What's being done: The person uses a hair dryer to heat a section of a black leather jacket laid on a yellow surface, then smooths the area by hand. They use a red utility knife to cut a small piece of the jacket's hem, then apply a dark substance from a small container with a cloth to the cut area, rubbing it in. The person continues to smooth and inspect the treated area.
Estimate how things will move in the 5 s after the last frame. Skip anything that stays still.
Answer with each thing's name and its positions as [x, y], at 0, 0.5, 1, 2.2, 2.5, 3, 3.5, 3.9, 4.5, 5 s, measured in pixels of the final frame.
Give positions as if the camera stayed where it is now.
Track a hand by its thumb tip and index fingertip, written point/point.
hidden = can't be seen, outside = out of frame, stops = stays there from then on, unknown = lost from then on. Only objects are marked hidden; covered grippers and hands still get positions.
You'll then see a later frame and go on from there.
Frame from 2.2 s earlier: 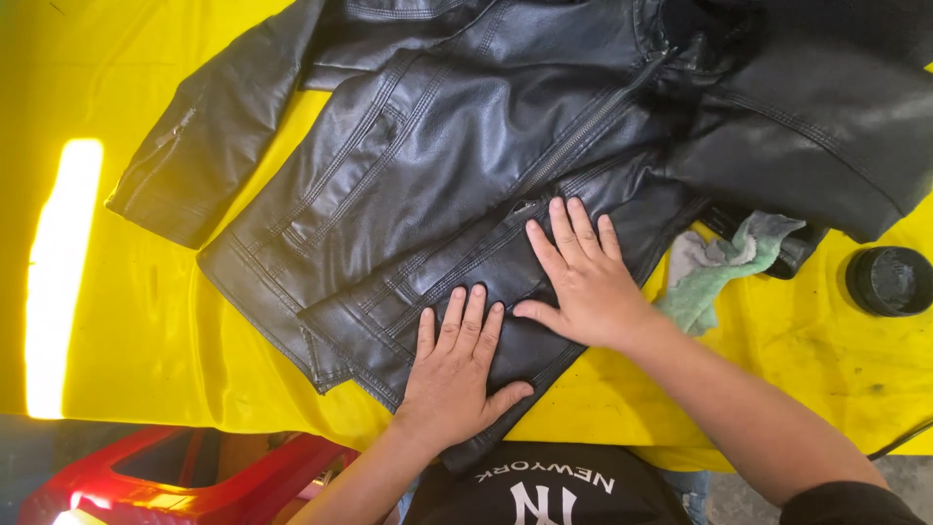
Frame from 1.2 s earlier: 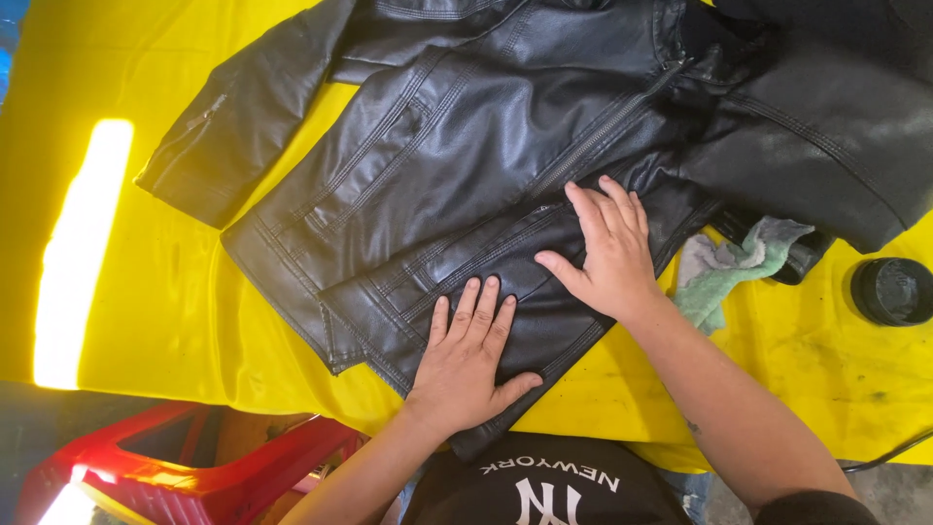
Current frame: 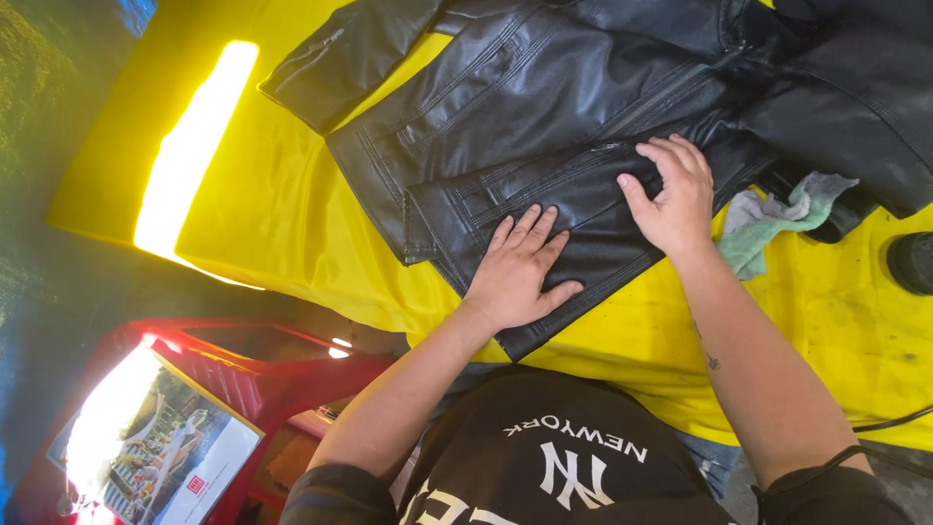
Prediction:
left hand: [581, 290]/[568, 235] [577, 285]/[565, 235] [571, 277]/[561, 228] [579, 276]/[573, 227] [581, 279]/[573, 230] [513, 231]/[485, 179] [497, 219]/[462, 168] [497, 224]/[464, 171] [503, 220]/[468, 171] [506, 220]/[472, 170]
right hand: [624, 179]/[638, 150] [623, 174]/[637, 150] [596, 216]/[624, 146] [579, 225]/[600, 165] [582, 223]/[602, 166] [563, 263]/[584, 191] [557, 269]/[563, 210] [565, 267]/[571, 209] [576, 261]/[583, 209] [580, 260]/[587, 211]

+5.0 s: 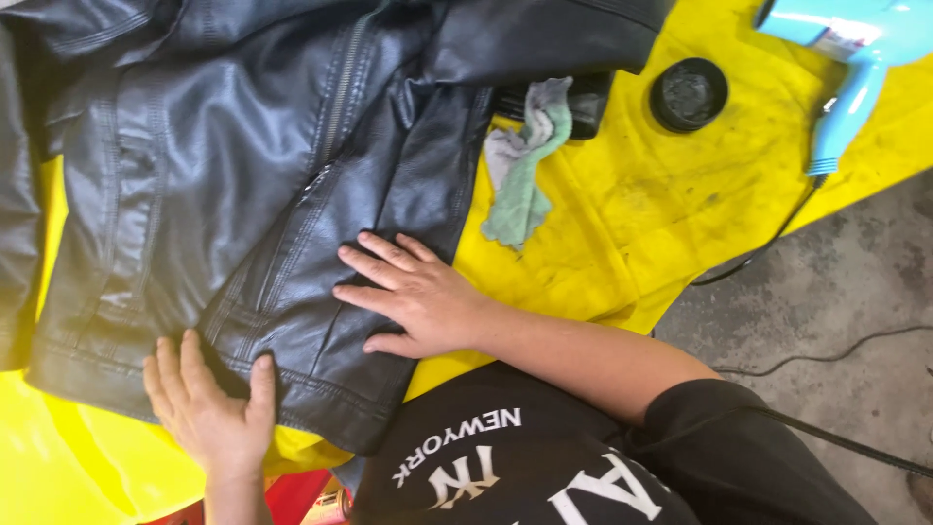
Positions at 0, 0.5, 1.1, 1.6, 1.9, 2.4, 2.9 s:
black leather jacket: [332, 134] [332, 134] [332, 134] [332, 134] [316, 147] [308, 154] [327, 147]
left hand: [265, 357]/[189, 334] [267, 359]/[189, 332] [260, 362]/[188, 333] [229, 371]/[185, 338] [130, 421]/[117, 393] [143, 411]/[127, 392] [233, 399]/[206, 389]
right hand: [365, 347]/[339, 291] [364, 346]/[338, 290] [314, 421]/[271, 327] [319, 436]/[278, 334] [329, 461]/[259, 391] [319, 398]/[280, 356] [481, 301]/[474, 300]

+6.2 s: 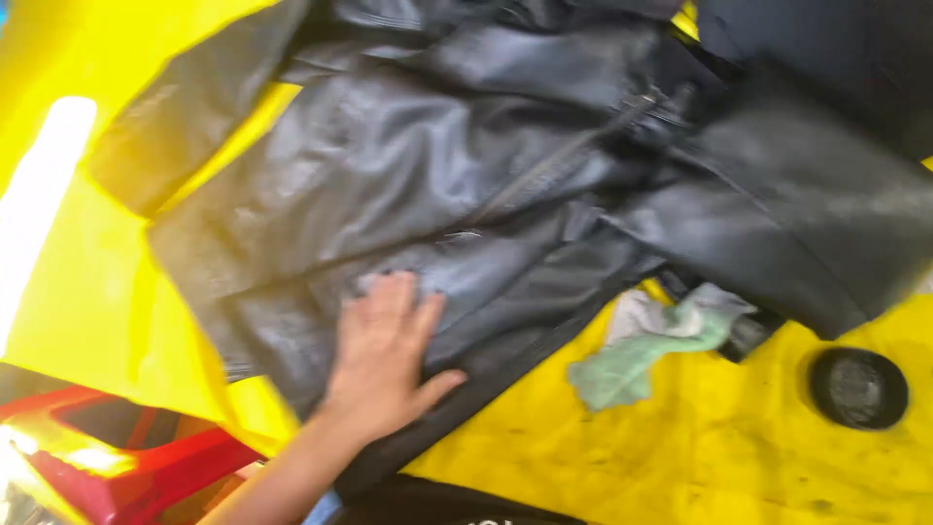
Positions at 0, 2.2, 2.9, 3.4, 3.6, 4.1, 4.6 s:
black leather jacket: [488, 204] [449, 204] [454, 211] [461, 208] [456, 209] [418, 209] [397, 213]
red-handled thread snips: hidden hidden [432, 329] [519, 276] [524, 276] [361, 353] [342, 332]
left hand: [467, 385]/[439, 299] [347, 285]/[403, 286] [344, 358]/[356, 333] [377, 366]/[377, 337] [326, 366]/[344, 348] [301, 343]/[327, 335] [297, 345]/[320, 343]

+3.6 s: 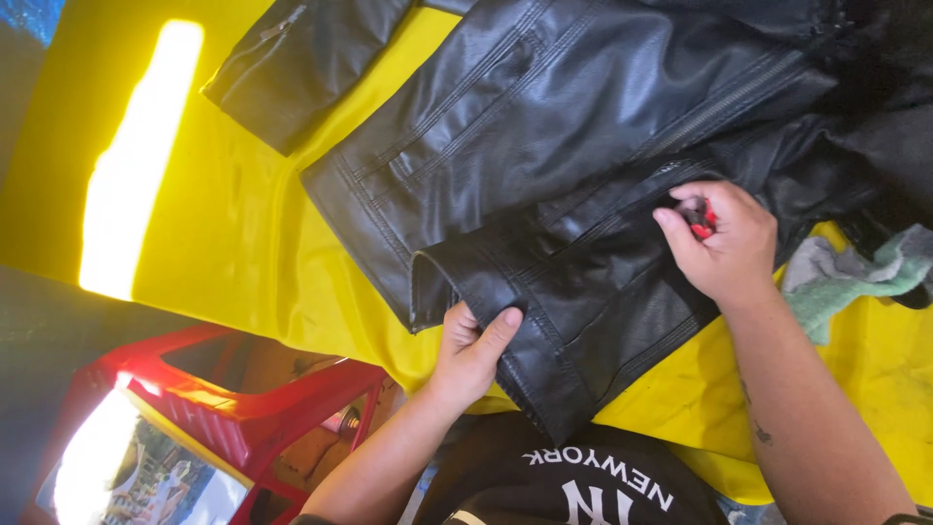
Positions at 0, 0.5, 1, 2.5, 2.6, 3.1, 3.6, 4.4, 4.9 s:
black leather jacket: [649, 146] [639, 141] [629, 143] [638, 142] [639, 142] [641, 142] [642, 143] [661, 149] [684, 168]
red-handled thread snips: [697, 220] [565, 296] [550, 274] [553, 297] [553, 296] [562, 290] [569, 272] [689, 284] [907, 337]
left hand: [515, 312]/[523, 294] [482, 290]/[504, 282] [483, 291]/[505, 289] [489, 301]/[509, 282] [491, 303]/[510, 282] [491, 305]/[509, 282] [510, 294]/[515, 269] [467, 307]/[470, 298] outside/[610, 478]
right hand: [664, 212]/[677, 193] [554, 303]/[546, 265] [529, 303]/[511, 280] [530, 307]/[518, 285] [529, 305]/[517, 283] [533, 297]/[520, 274] [549, 283]/[545, 247] [700, 251]/[673, 236] [877, 317]/[880, 310]

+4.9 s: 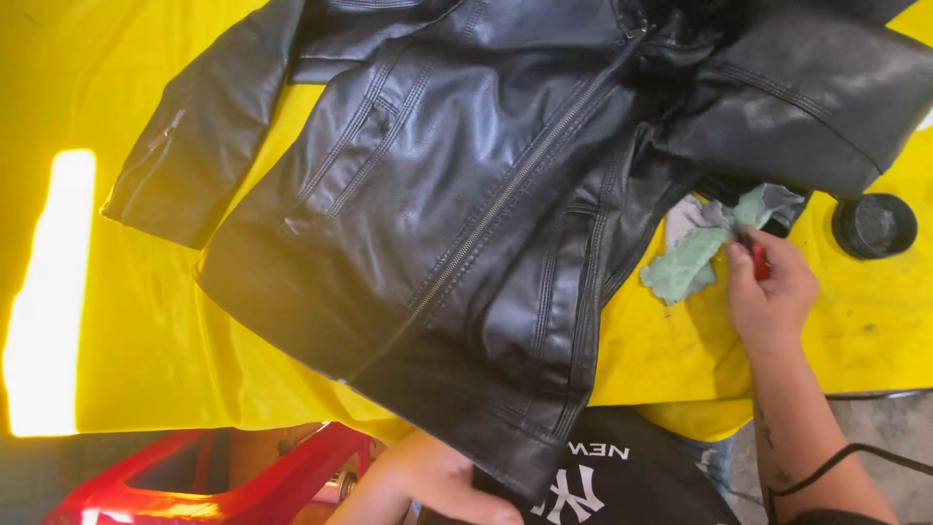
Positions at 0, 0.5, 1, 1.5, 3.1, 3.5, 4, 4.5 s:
black leather jacket: [525, 172] [525, 172] [529, 174] [522, 177] [433, 73] [427, 116] [466, 130] [466, 140]
red-handled thread snips: [757, 255] [766, 259] [775, 243] [768, 245] stops
left hand: [516, 513]/[544, 448] [489, 446]/[514, 413] outside/[397, 440] [363, 110]/[330, 97] [252, 38]/[217, 33] [301, 133]/[285, 142] [275, 221]/[275, 216] [392, 348]/[406, 287]
right hand: [739, 245]/[741, 238] [753, 249]/[760, 238] [749, 238]/[784, 221] [756, 174]/[797, 137] [624, 12]/outside [576, 178]/[601, 125] [665, 178]/[674, 161] [675, 242]/[649, 219]

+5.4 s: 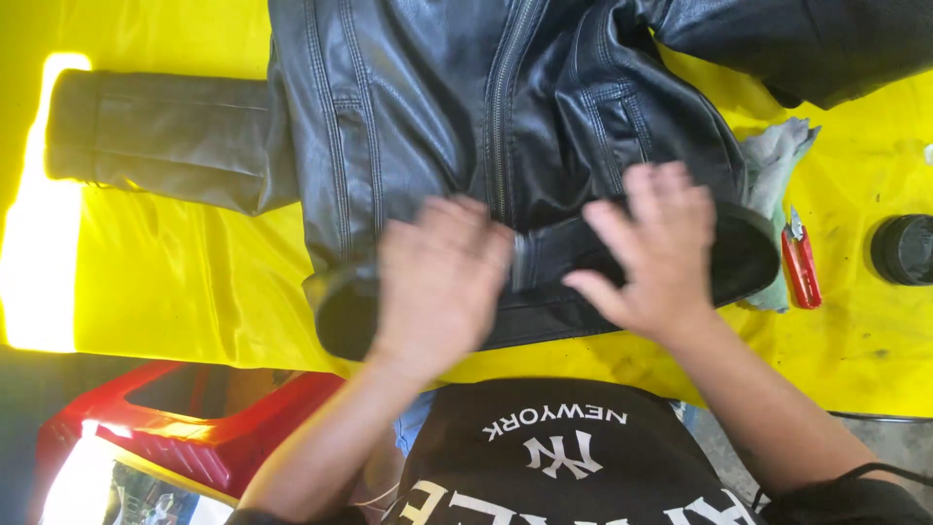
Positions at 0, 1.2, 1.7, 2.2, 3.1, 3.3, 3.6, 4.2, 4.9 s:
black leather jacket: [499, 117] [507, 98] [510, 110] [512, 84] stops
green and grey cloth: [773, 190] [773, 190] [773, 190] [773, 190] [773, 190] [773, 190] [773, 190] [773, 190] [850, 210]
left hand: [480, 265]/[495, 229] [534, 227]/[543, 160] [547, 278]/[566, 224] [524, 168]/[548, 111] [540, 220]/[540, 151] stops
right hand: [578, 267]/[600, 200] [518, 316]/[537, 228] [535, 320]/[554, 245] [550, 294]/[569, 226] [569, 307]/[599, 240] [567, 337]/[578, 277] [710, 268]/[723, 243] [894, 196]/[894, 198] [892, 200]/[902, 201]

